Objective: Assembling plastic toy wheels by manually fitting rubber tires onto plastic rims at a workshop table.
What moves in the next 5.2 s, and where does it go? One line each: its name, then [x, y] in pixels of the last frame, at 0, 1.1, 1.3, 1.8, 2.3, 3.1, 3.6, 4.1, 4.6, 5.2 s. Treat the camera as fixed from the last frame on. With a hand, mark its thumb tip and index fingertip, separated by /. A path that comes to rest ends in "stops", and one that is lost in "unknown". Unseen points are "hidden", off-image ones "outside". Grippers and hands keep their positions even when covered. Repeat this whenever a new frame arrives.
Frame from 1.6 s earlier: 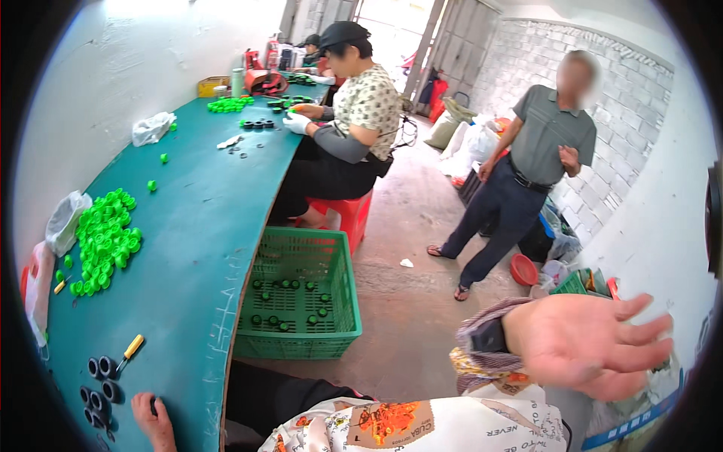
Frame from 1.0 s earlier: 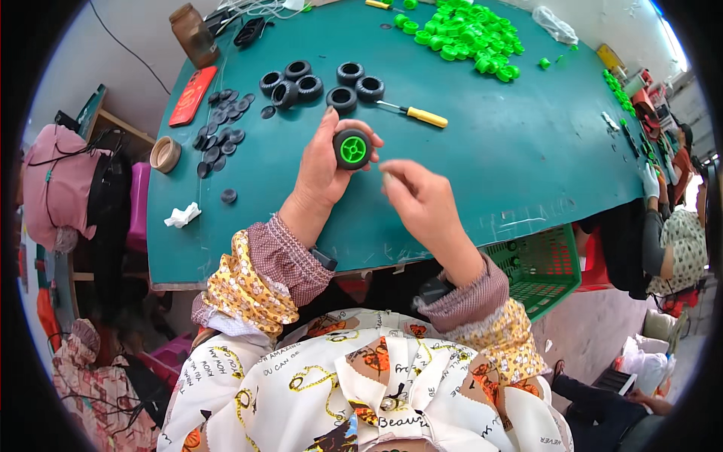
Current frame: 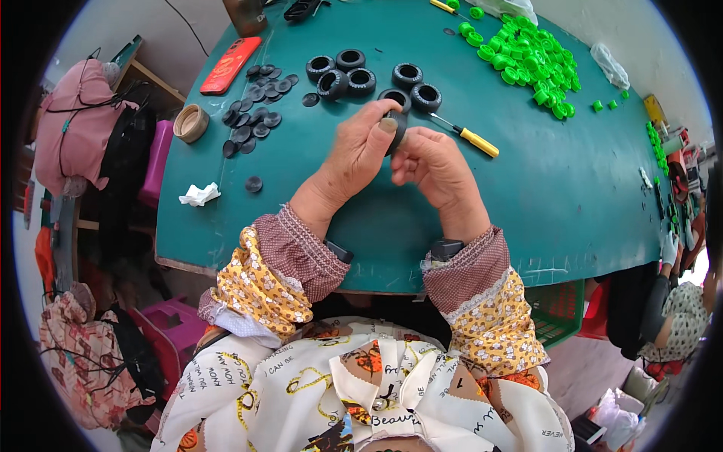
black toy wheel with green rim: [395, 131] [386, 140] [386, 142] [390, 143] [403, 140] [503, 350] hidden hidden hidden hidden
black rubber tire: [393, 99] [393, 99] [393, 99] [393, 99] [393, 99] [393, 99] [393, 99] [396, 114] [412, 117] [409, 134]
green plastic rim: hidden hidden hidden hidden hidden hidden hidden hidden [544, 101] [484, 131]
left hand: [384, 115]/[399, 111] [368, 108]/[396, 129] [366, 109]/[393, 127] [373, 106]/[413, 127] [380, 107]/[413, 133] [391, 137]/[396, 141] [399, 141]/[396, 131] [403, 126]/[403, 94] [414, 131]/[411, 93] [409, 149]/[413, 104]
right hand: [402, 131]/[394, 138] [387, 148]/[387, 144] [386, 146]/[389, 154] [422, 131]/[422, 130] [417, 136]/[404, 137] [511, 351]/[508, 346] [545, 299]/[545, 288] [542, 169]/[544, 162] [534, 105]/[549, 95] [477, 136]/[489, 117]

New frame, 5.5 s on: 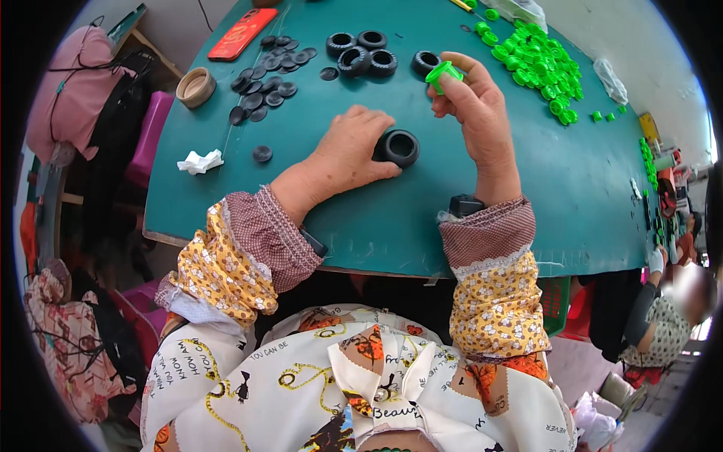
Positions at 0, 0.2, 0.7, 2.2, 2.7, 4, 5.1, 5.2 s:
black rubber tire: [399, 148] [396, 134] [379, 102] [411, 115] [390, 94] [405, 110] stops
green plastic rim: [443, 77] [409, 110] [394, 111] [416, 124] [391, 97] [413, 116] stops
left hand: [388, 168]/[395, 121] [389, 152]/[386, 118] [380, 111]/[385, 91] [404, 132]/[407, 92] [394, 109]/[392, 90] [424, 128]/[423, 124] [427, 131]/[423, 134] [428, 128]/[423, 132]
right hand: [442, 83]/[438, 66] [415, 97]/[417, 96] [385, 118]/[393, 106] [426, 92]/[409, 99] [402, 106]/[391, 89] [431, 92]/[412, 107] [423, 92]/[397, 104] [423, 92]/[396, 103]

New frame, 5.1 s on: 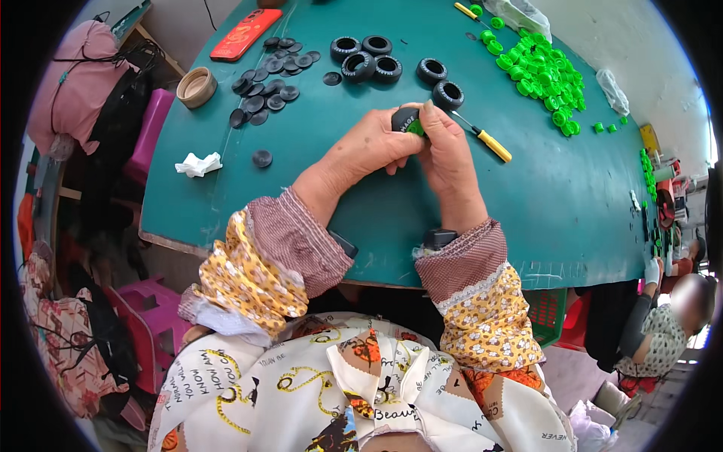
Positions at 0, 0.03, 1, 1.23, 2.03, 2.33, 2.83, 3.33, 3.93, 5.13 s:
black rubber tire: [406, 121] [404, 118] [403, 121] [406, 123] [399, 116] [398, 118] [394, 111] [405, 124] [394, 108] [402, 120]
green plastic rim: [415, 127] [413, 124] [407, 128] [413, 129] [403, 119] [403, 123] [399, 114] [410, 131] [399, 109] [407, 125]
left hand: [431, 141]/[427, 144] [432, 139]/[427, 142] [420, 140]/[422, 139] [424, 143]/[427, 142] [412, 127]/[416, 135] [414, 136]/[415, 141] [409, 118]/[410, 123] [425, 143]/[421, 147] [405, 108]/[406, 117] [417, 138]/[416, 146]

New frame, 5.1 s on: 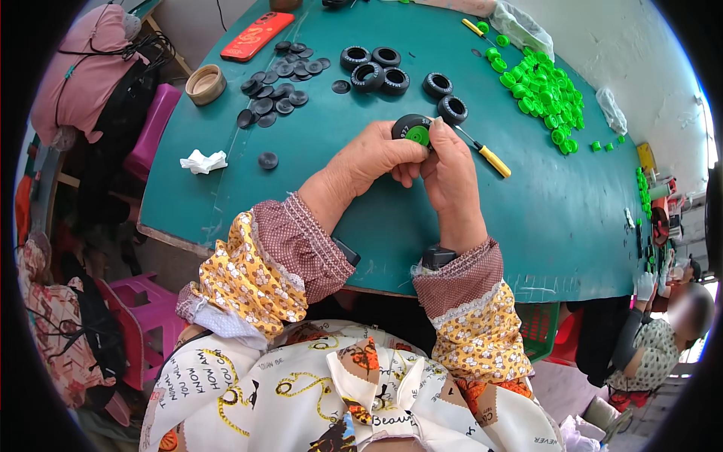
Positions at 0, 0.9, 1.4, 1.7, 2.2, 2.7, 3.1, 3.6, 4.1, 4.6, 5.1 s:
black rubber tire: [412, 131] [408, 119] [416, 136] [416, 125] [414, 129] [418, 139] [418, 136] [402, 135] [396, 140] [395, 144] [405, 137]
green plastic rim: [417, 136] [408, 119] [420, 140] [421, 129] [417, 130] [423, 143] [423, 137] [402, 135] [398, 139] [394, 144] [405, 137]
left hand: [425, 149]/[424, 157] [416, 127]/[416, 135] [431, 153]/[431, 152] [431, 140]/[430, 141] [422, 139]/[422, 146] [435, 157]/[431, 161] [434, 140]/[431, 152] [394, 106]/[419, 127] [389, 97]/[412, 114] [390, 107]/[404, 116] [396, 101]/[408, 117]
right hand: [441, 119]/[414, 129] [441, 115]/[421, 116] [440, 118]/[416, 124] [440, 116]/[415, 120] [442, 115]/[422, 117] [442, 119]/[416, 127] [444, 116]/[421, 118] [413, 131]/[411, 108] [386, 161]/[408, 115] [380, 167]/[403, 117] [386, 155]/[409, 121]

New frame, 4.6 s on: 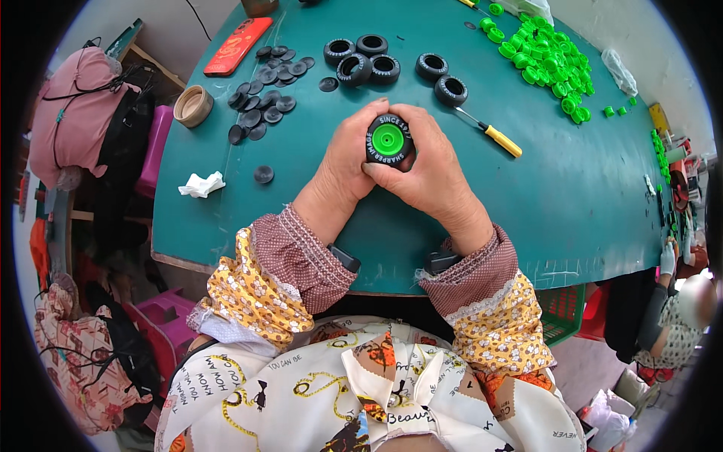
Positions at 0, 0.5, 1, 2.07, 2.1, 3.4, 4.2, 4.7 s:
black rubber tire: [389, 140] [399, 131] [401, 119] [404, 121] [403, 121] [405, 126] [405, 137] [399, 124]
green plastic rim: [387, 140] [399, 131] [402, 119] [410, 124] [408, 124] [410, 130] [403, 126] [399, 123]
left hand: [378, 101]/[395, 108] [384, 94]/[399, 109] [399, 103]/[399, 107] [423, 134]/[425, 129] [423, 134]/[425, 129] [423, 138]/[422, 141] [432, 155]/[421, 156] [373, 89]/[412, 105]
right hand: [375, 167]/[392, 111] [381, 153]/[401, 113] [410, 110]/[409, 136] [432, 106]/[409, 111] [431, 106]/[409, 111] [429, 110]/[406, 114] [410, 119]/[403, 120] [391, 151]/[405, 99]

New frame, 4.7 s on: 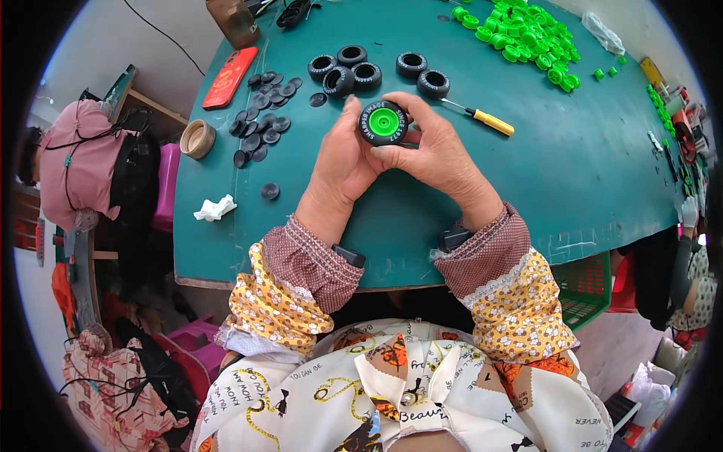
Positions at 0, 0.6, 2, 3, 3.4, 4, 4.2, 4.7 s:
black rubber tire: [383, 123] [378, 143] [374, 135] [366, 127] stops
green plastic rim: [383, 122] [378, 143] [374, 133] [367, 132] [363, 125] [364, 126] stops
yellow-handled screwdriver: [482, 116] [482, 116] [482, 116] [482, 116] [452, 119] [400, 118] [389, 127] [386, 135]
left hand: [353, 95]/[393, 102] [365, 102]/[385, 108] [353, 98]/[379, 112] [365, 122]/[380, 108] [370, 121]/[376, 105] [381, 127]/[376, 111] [382, 128]/[376, 111] [381, 133]/[380, 115]
right hand: [378, 149]/[384, 98] [375, 172]/[374, 116] [365, 166]/[374, 110] [384, 132]/[373, 111] [458, 119]/[461, 110] [400, 126]/[388, 106] [398, 135]/[385, 119] [399, 142]/[385, 121]

